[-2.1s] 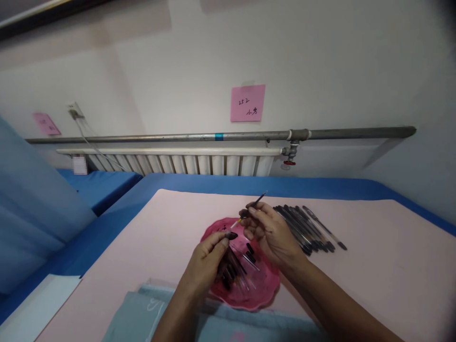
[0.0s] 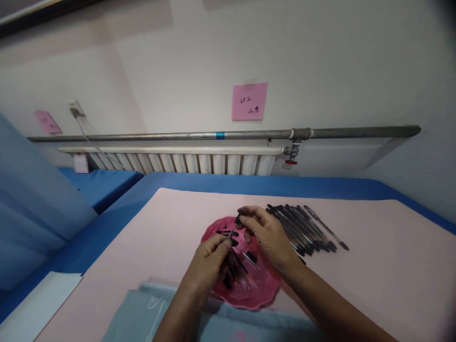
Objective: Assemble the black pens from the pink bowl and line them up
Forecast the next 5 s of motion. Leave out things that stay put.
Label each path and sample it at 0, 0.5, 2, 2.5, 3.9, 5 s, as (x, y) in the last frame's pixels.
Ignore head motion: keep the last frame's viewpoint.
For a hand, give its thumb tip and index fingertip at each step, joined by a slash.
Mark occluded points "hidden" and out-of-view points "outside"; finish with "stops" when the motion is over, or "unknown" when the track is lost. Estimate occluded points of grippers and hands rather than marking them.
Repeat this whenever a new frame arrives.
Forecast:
clear pen barrel: (227, 243) (226, 244) (225, 246) (222, 243) (207, 231) (206, 231)
black pen grip: (238, 219) (234, 225) (229, 229) (227, 231) (186, 220) (186, 220)
left hand: (235, 237)/(231, 252) (234, 237)/(232, 251) (237, 242)/(235, 249) (233, 240)/(235, 249) (210, 227)/(205, 225) (214, 226)/(208, 228)
right hand: (240, 215)/(239, 212) (234, 222)/(233, 218) (229, 232)/(229, 223) (231, 227)/(230, 218) (224, 240)/(220, 241) (224, 244)/(221, 242)

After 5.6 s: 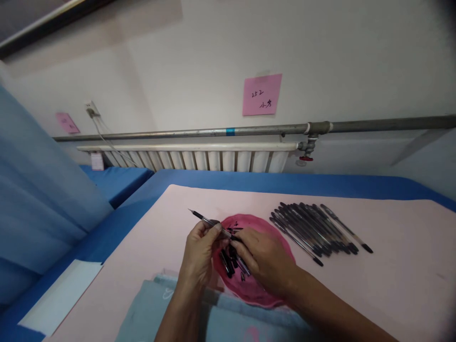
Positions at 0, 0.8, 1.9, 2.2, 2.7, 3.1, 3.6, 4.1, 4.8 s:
clear pen barrel: (217, 227) (217, 228) (217, 232) (218, 233) (233, 237) (237, 240) stops
black pen grip: (198, 215) (199, 215) (208, 214) (217, 212) (241, 225) (245, 230) stops
metal pen tip: hidden hidden hidden hidden (252, 217) (252, 220) (254, 224) (252, 228) (248, 222)
left hand: (226, 222)/(220, 226) (224, 223)/(221, 227) (226, 233)/(226, 226) (227, 232)/(227, 229) (241, 230)/(244, 236) (241, 236)/(238, 233) (246, 235)/(242, 253) (246, 235)/(241, 252) (246, 231)/(246, 245)
right hand: (235, 241)/(234, 250) (236, 243)/(235, 247) (241, 272)/(235, 275) (239, 254)/(233, 257) (254, 216)/(249, 214) (255, 219)/(252, 218) (256, 224)/(251, 215) (252, 227)/(249, 215) (248, 218)/(242, 217)

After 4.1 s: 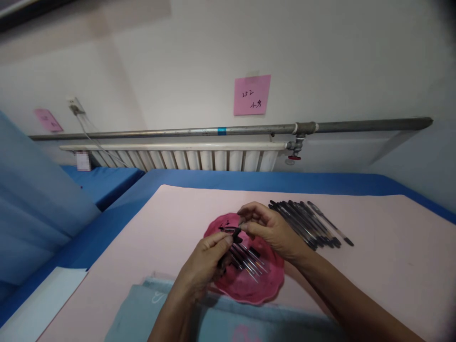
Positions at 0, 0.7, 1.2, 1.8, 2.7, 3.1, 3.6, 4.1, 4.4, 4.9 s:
clear pen barrel: (229, 240) (230, 239) (228, 238) (226, 238) (211, 230) (213, 231) (221, 234) (226, 237) stops
black pen grip: (237, 232) (235, 229) (234, 227) (233, 227) (218, 220) (219, 222) (227, 225) (233, 229) (234, 230) hidden
metal pen tip: (242, 226) (237, 220) (236, 219) (235, 221) (223, 214) (223, 214) (232, 218) (238, 222) hidden hidden
black pen cap: hidden hidden hidden hidden hidden hidden (251, 206) (248, 210) (249, 209) (239, 219)
left hand: (236, 234)/(231, 251) (235, 230)/(236, 243) (234, 229)/(233, 243) (232, 229)/(232, 244) (218, 226)/(225, 226) (218, 228)/(224, 231) (226, 231)/(233, 232) (232, 235)/(238, 241) (232, 236)/(237, 243) (230, 233)/(235, 238)
right hand: (242, 225)/(239, 214) (238, 216)/(232, 215) (236, 217)/(232, 217) (235, 219)/(233, 217) (232, 225)/(230, 227) (238, 267)/(230, 267) (247, 205)/(252, 209) (244, 209)/(249, 211) (246, 207)/(254, 211) (234, 220)/(238, 222)

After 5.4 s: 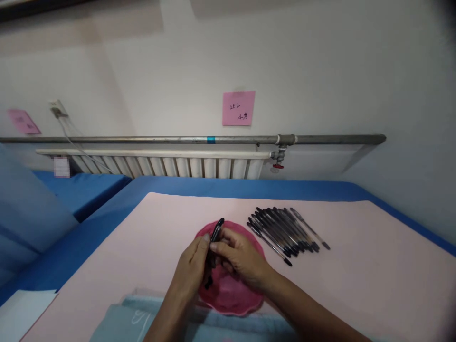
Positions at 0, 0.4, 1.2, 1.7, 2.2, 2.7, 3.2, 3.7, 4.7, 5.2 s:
clear pen barrel: (211, 243) (257, 212) (268, 240) (268, 240) hidden hidden hidden hidden hidden hidden
black pen cap: (218, 227) (247, 196) (252, 226) (252, 226) hidden hidden hidden hidden hidden hidden
black ink refill: hidden hidden hidden hidden hidden (237, 211) (241, 209) (220, 225) (222, 234) (221, 235)
left hand: (209, 234)/(215, 249) (212, 237)/(217, 254) (204, 234)/(209, 246) (207, 237)/(211, 246) (214, 241)/(217, 246) (214, 241)/(220, 239) (219, 245)/(228, 235) (217, 242)/(222, 236) (220, 242)/(225, 242) (220, 242)/(223, 245)
right hand: (212, 243)/(212, 244) (251, 208)/(248, 208) (235, 254)/(230, 257) (233, 259)/(235, 264) (225, 254)/(218, 252) (232, 215)/(234, 217) (237, 211)/(238, 213) (227, 228)/(224, 230) (232, 219)/(234, 211) (226, 226)/(228, 218)

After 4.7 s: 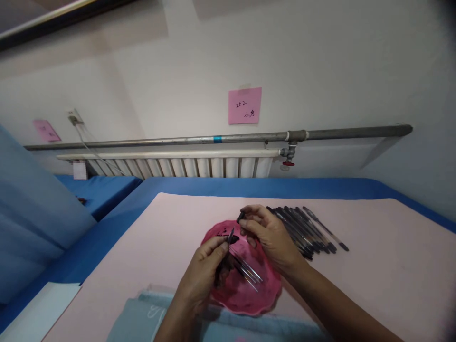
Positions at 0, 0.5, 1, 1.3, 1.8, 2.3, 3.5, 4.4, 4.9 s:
clear pen barrel: (225, 248) (225, 249) (221, 253) (220, 254) (218, 255) (199, 251) (202, 235) stops
black pen grip: (241, 218) (235, 224) (231, 230) (228, 234) (224, 238) (198, 224) (182, 224) stops
left hand: (230, 241)/(235, 242) (230, 242)/(233, 245) (226, 237)/(226, 245) (225, 243)/(225, 242) (224, 243)/(224, 242) (205, 235)/(202, 233) (201, 226)/(194, 229) (211, 230)/(203, 234) (211, 230)/(205, 234)
right hand: (241, 219)/(243, 211) (235, 226)/(237, 217) (230, 229)/(232, 220) (226, 234)/(228, 225) (222, 243)/(222, 233) (235, 264)/(226, 268) (222, 249)/(219, 249) (223, 241)/(220, 243) (223, 243)/(222, 254)

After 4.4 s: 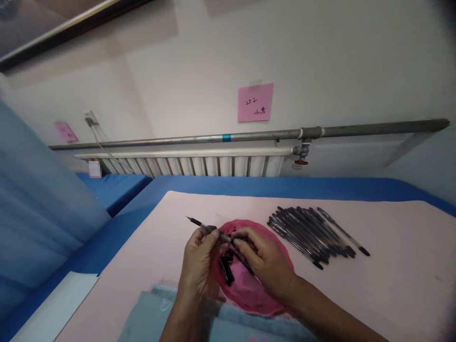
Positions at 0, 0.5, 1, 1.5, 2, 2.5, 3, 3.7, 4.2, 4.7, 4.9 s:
clear pen barrel: (216, 234) (216, 234) (216, 233) (216, 234) (216, 235) (211, 235) (217, 236) (233, 245) stops
black pen grip: (195, 221) (195, 222) (196, 222) (196, 221) (197, 222) (196, 218) (210, 217) (241, 233) stops
black pen end plug: (234, 242) (236, 242) (236, 242) (235, 244) (235, 246) (227, 251) hidden hidden hidden hidden hidden
left hand: (222, 228)/(214, 233) (223, 229)/(216, 232) (223, 229)/(216, 234) (224, 230)/(217, 234) (221, 229)/(215, 233) (219, 229)/(214, 232) (224, 237)/(225, 233) (239, 236)/(242, 234) stops
right hand: (235, 240)/(232, 242) (235, 242)/(233, 254) (232, 247)/(232, 250) (234, 247)/(234, 254) (232, 249)/(233, 253) (232, 267)/(225, 267) (234, 272)/(225, 270) (252, 217)/(250, 215) (255, 215)/(253, 213) (246, 224)/(242, 220) (245, 224)/(247, 229)

